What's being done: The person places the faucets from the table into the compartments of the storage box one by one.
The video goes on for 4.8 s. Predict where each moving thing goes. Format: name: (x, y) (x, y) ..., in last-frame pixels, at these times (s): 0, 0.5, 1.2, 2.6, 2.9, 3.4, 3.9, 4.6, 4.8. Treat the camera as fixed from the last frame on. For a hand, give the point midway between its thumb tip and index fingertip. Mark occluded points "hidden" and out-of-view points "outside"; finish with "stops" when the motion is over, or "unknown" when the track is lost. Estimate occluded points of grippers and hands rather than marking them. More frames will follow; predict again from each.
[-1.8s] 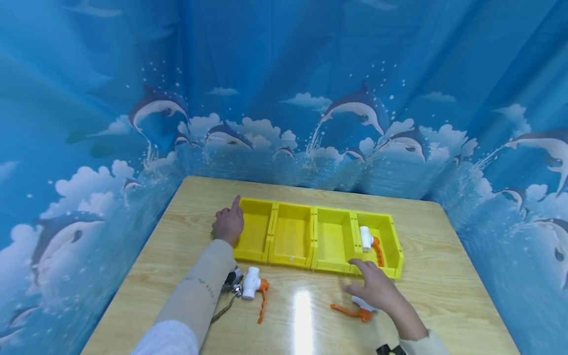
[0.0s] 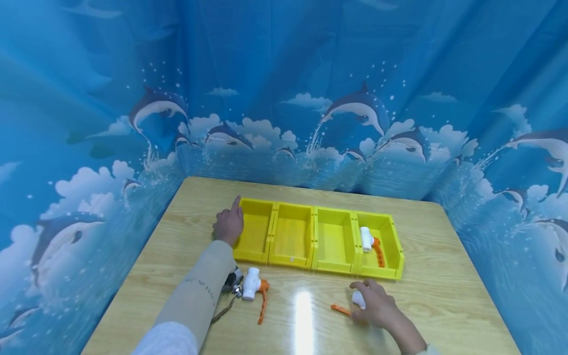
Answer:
white plastic faucet with orange handle: (360, 302) (360, 303) (359, 302) (358, 300) (355, 299) (354, 297) (351, 295) (346, 294) (345, 293)
right hand: (351, 303) (352, 306) (353, 307) (352, 304) (350, 303) (347, 299) (345, 297) (340, 295) (339, 295)

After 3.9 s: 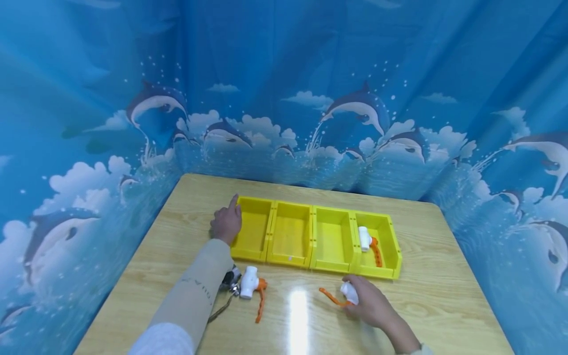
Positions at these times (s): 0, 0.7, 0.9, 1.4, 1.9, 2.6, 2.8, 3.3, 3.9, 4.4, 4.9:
white plastic faucet with orange handle: (351, 295) (346, 293) (345, 292) (344, 290) (342, 286) (340, 282) (340, 282) (339, 279) (337, 275) (337, 273) (337, 270)
right hand: (343, 296) (338, 295) (338, 294) (336, 292) (334, 287) (332, 281) (332, 281) (332, 279) (329, 274) (330, 271) (330, 266)

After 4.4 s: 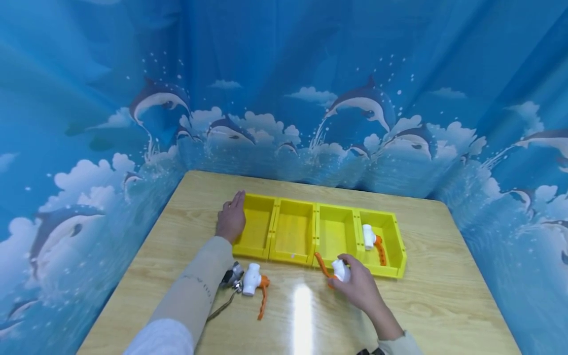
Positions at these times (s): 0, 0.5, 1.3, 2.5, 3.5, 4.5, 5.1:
white plastic faucet with orange handle: (340, 272) (340, 269) (337, 258) (340, 243) (343, 237) (340, 233) (337, 238)
right hand: (332, 269) (333, 265) (331, 254) (335, 239) (339, 231) (336, 228) (333, 234)

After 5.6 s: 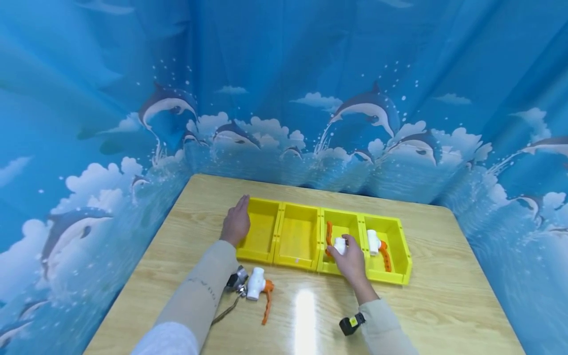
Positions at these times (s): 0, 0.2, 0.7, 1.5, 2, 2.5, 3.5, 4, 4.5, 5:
right hand: (335, 241) (335, 242) (334, 242) (335, 242) (334, 243) (333, 243) (334, 240) (332, 237) (324, 240) (314, 249)

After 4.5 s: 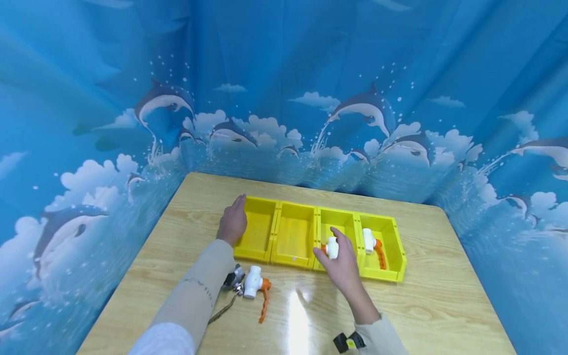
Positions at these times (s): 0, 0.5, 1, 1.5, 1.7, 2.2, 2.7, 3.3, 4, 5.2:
right hand: (322, 238) (312, 247) (302, 254) (307, 251) (312, 249) (336, 244) (360, 243) (384, 240) (398, 241) (399, 233)

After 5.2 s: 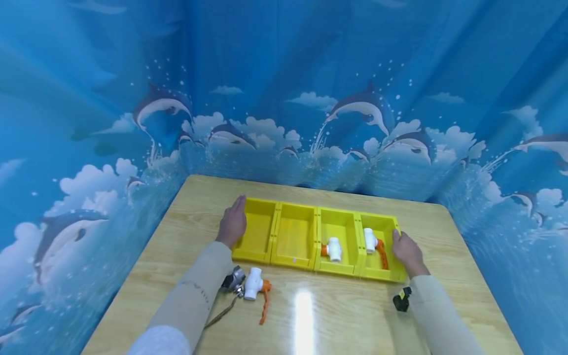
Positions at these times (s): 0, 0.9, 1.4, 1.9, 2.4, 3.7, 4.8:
left hand: (243, 204) (244, 205) (241, 202) (241, 218) (239, 229) (231, 267) (238, 285)

